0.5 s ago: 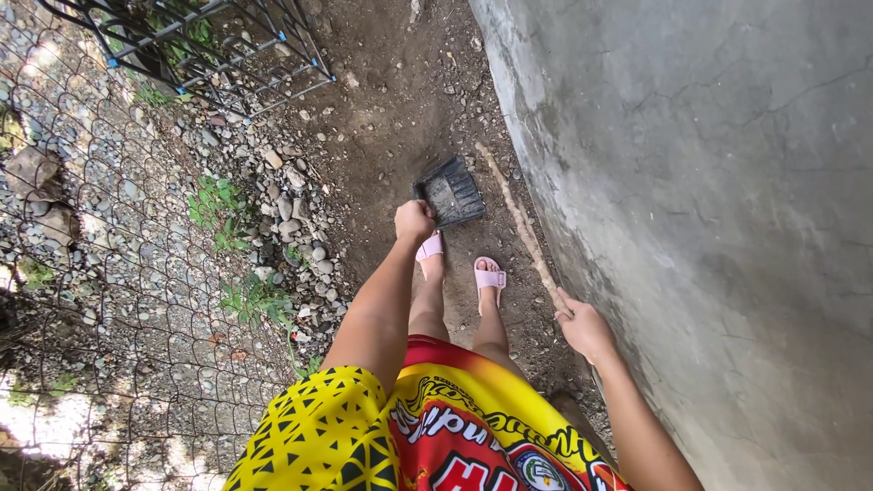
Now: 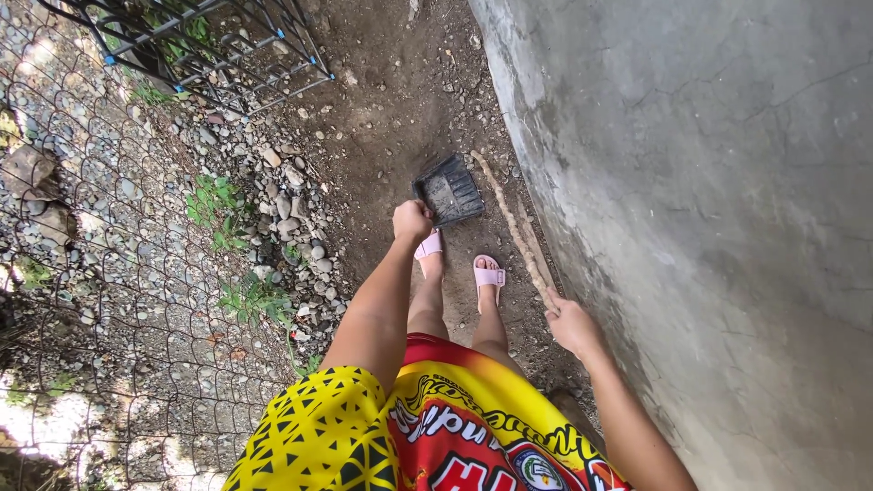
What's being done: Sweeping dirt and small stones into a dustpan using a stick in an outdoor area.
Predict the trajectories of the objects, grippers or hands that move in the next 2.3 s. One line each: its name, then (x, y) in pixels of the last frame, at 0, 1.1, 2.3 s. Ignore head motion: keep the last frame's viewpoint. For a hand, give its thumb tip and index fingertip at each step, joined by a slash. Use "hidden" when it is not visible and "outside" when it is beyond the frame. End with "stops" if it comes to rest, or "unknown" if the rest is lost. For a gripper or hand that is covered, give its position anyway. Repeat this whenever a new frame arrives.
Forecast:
right hand: (548, 313)/(549, 286) (546, 319)/(545, 288) (539, 336)/(544, 309)

